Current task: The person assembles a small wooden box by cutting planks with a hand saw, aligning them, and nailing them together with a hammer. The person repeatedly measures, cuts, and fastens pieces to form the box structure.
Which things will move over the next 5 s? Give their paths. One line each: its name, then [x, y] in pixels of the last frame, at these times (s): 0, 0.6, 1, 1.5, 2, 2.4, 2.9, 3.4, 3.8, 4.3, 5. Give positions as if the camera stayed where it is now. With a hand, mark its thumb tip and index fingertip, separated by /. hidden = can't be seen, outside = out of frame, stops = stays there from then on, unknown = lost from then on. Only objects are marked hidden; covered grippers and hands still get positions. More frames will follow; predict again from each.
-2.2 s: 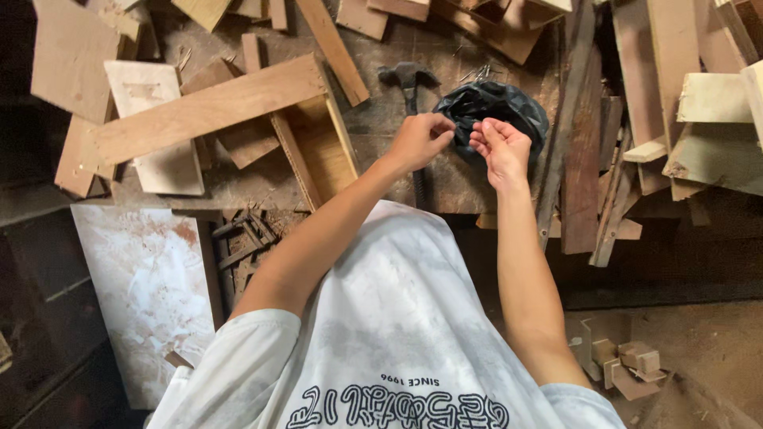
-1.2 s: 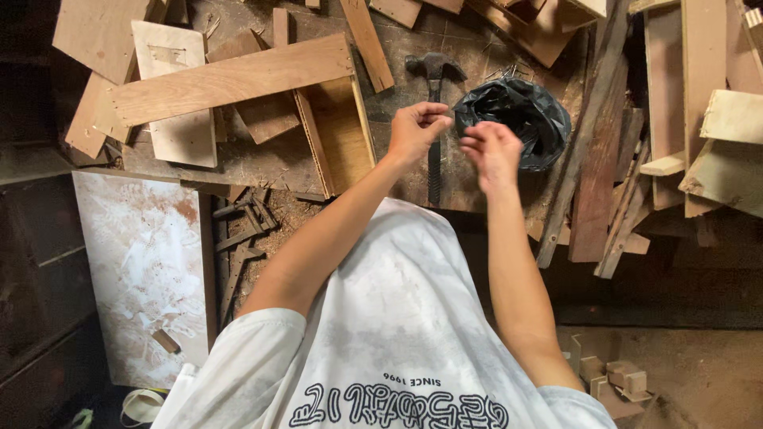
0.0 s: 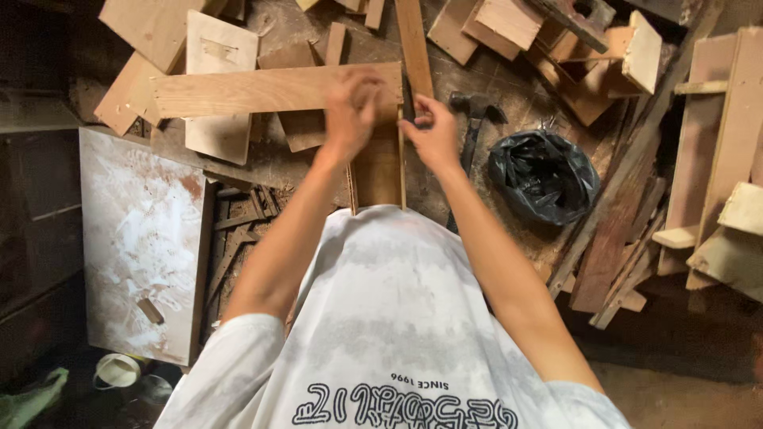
left hand: [379, 89]/[378, 84] [371, 72]/[370, 67] [368, 62]/[369, 59] [366, 62]/[367, 58] [369, 63]/[369, 57] [381, 66]/[379, 61] [388, 70]/[386, 63] [389, 72]/[388, 70] [394, 75]/[391, 67] [404, 89]/[390, 60] [380, 64]/[384, 57]
right hand: [402, 120]/[414, 97] [387, 125]/[397, 102] [385, 123]/[396, 102] [384, 123]/[395, 100] [384, 124]/[397, 102] [438, 110]/[442, 105] [458, 136]/[471, 131] [468, 121]/[484, 105] [466, 122]/[480, 109] [463, 120]/[476, 115] [417, 113]/[414, 102]

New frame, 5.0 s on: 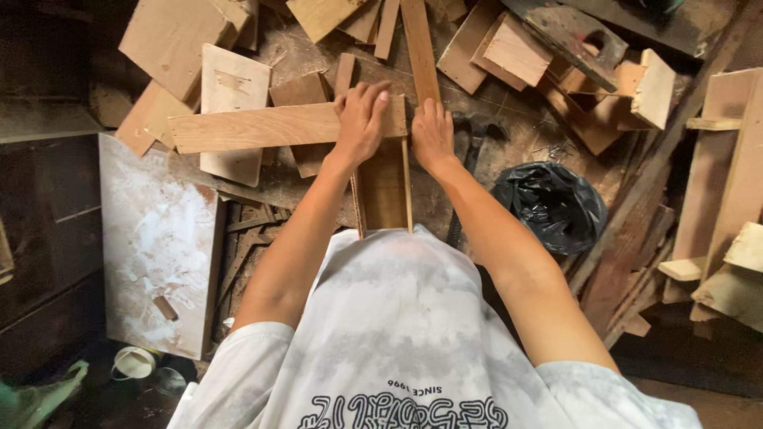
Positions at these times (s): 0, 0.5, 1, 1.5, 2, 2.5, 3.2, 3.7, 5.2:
black claw hammer: [469, 164] [469, 164] [469, 164] [469, 164] [469, 164] [471, 157] [463, 158] [458, 157] [439, 156]
long narrow brown wooden strip: [420, 48] [425, 34] [438, 51] stops
small metal nail: hidden hidden hidden hidden [424, 94] [388, 102] [397, 110] [399, 111] [397, 104]
left hand: [387, 96]/[392, 85] [386, 92]/[391, 91] [385, 93]/[390, 90] [385, 97]/[390, 91] [419, 106]/[418, 97] [385, 105]/[384, 97] [391, 112]/[394, 108] [396, 114]/[394, 109] [398, 113]/[393, 104]
right hand: [425, 132]/[422, 121] [428, 95]/[436, 87] [414, 96]/[407, 87] [426, 115]/[420, 108] [427, 98]/[429, 96] [460, 153]/[469, 153] [452, 159]/[457, 153] [446, 157]/[452, 152] [425, 156]/[432, 149]

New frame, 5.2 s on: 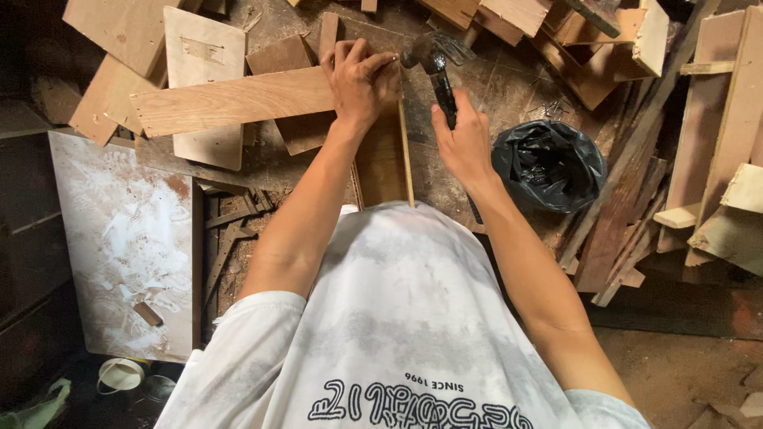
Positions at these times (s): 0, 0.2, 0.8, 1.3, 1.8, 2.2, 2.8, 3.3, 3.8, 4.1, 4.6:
black claw hammer: [448, 107] [443, 105] [431, 111] [436, 111] [436, 106] [432, 109] [432, 113] [440, 106] [431, 111] [433, 111] [437, 106]
left hand: [398, 67]/[392, 56] [395, 69]/[390, 56] [398, 71]/[391, 62] [398, 70]/[393, 60] [395, 67]/[391, 62] [398, 63]/[393, 58] [396, 68]/[391, 64] [398, 79]/[386, 55] [399, 81]/[385, 60] [398, 80]/[385, 59] [384, 89]/[375, 50]
right hand: [434, 106]/[440, 100] [432, 109]/[440, 99] [425, 114]/[433, 99] [425, 111]/[437, 95] [423, 105]/[437, 104] [420, 108]/[431, 108] [417, 110]/[433, 100] [426, 107]/[435, 105] [422, 107]/[432, 105] [420, 110]/[431, 108] [426, 112]/[432, 111]

